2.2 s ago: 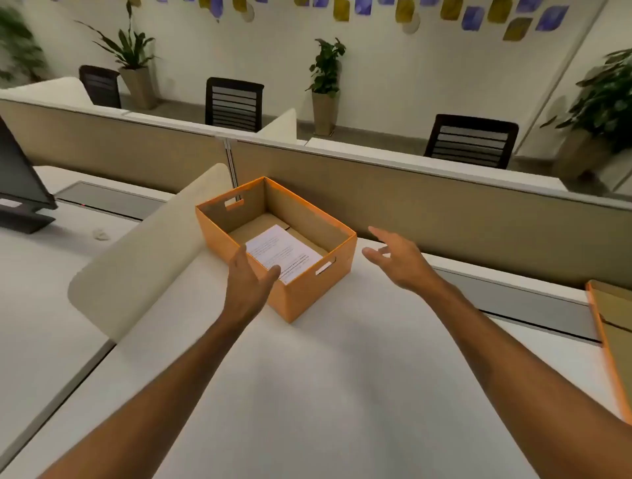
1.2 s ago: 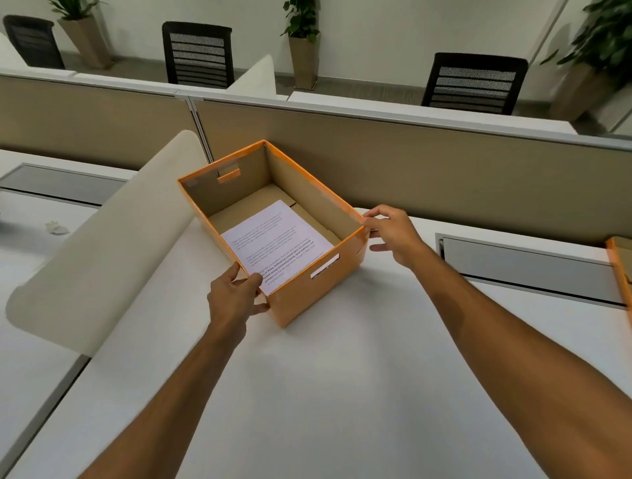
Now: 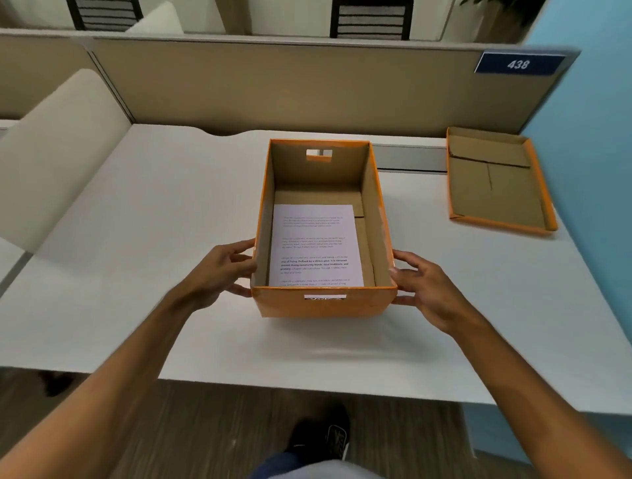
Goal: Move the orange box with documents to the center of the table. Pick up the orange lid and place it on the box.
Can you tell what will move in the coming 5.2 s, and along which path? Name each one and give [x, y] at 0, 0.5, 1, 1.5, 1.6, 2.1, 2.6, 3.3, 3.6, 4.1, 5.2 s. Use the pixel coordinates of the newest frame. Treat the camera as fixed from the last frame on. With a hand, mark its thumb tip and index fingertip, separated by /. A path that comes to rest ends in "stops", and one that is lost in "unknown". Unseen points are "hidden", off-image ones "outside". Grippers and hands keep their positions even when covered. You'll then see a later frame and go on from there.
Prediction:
orange cardboard box with documents: [321, 231] [325, 246] [318, 249] stops
orange box lid: [496, 180] [496, 180] [496, 180] [496, 180] [496, 180] [496, 180] [496, 180] [464, 189] [462, 180] [475, 142] [470, 119]
left hand: [263, 259]/[265, 239] [262, 276]/[266, 252] [269, 279]/[248, 243] [365, 252]/[354, 213] [398, 243]/[386, 207] [486, 213]/[475, 195] [477, 210]/[456, 199] [485, 203]/[485, 198] [498, 185]/[486, 179] [521, 177]/[504, 161] [455, 145]/[428, 139]
right hand: [389, 267]/[386, 250] [388, 292]/[388, 272] [396, 293]/[391, 287] [450, 276]/[449, 268] [469, 270]/[467, 262] [521, 238]/[520, 231] [515, 238]/[517, 224] [516, 227]/[522, 225] [529, 216]/[523, 217] [539, 132]/[528, 136] [581, 160]/[589, 139]

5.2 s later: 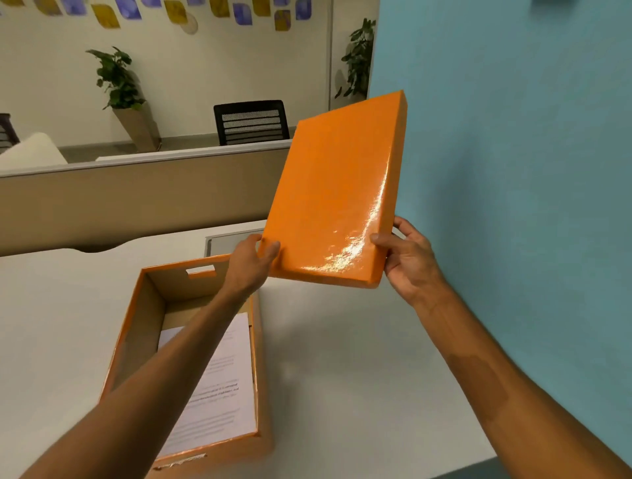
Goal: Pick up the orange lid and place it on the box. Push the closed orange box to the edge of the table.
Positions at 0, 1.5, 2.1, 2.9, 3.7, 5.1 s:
orange box lid: [338, 193] [195, 325] [200, 336] [204, 337] [214, 348] [207, 336]
left hand: [279, 240]/[264, 235] [89, 411]/[84, 406] [96, 414]/[97, 413] [101, 351]/[115, 362] [130, 295]/[135, 301] [114, 364]/[109, 344]
right hand: [370, 238]/[377, 217] [236, 363]/[247, 343] [240, 358]/[250, 344] [242, 321]/[243, 321] [240, 268]/[242, 274] [246, 327]/[256, 310]

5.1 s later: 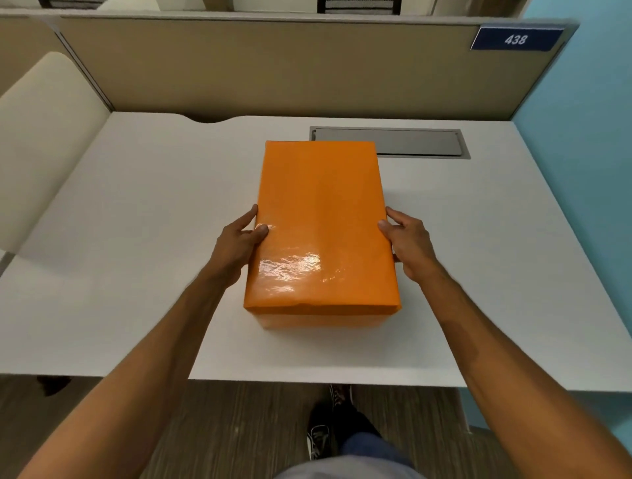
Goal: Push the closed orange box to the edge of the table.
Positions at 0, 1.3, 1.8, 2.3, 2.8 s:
orange cardboard box with documents: [321, 247] [273, 224] [215, 199] [160, 176] [138, 163]
orange box lid: [321, 222] [275, 196] [192, 163] [112, 134] [86, 122]
left hand: [267, 222]/[255, 205] [227, 232]/[204, 209] [142, 197]/[129, 179] [63, 162]/[58, 146] [39, 146]/[37, 132]
right hand: [382, 218]/[387, 205] [335, 218]/[343, 196] [252, 183]/[266, 167] [164, 159]/[184, 146] [129, 143]/[149, 131]

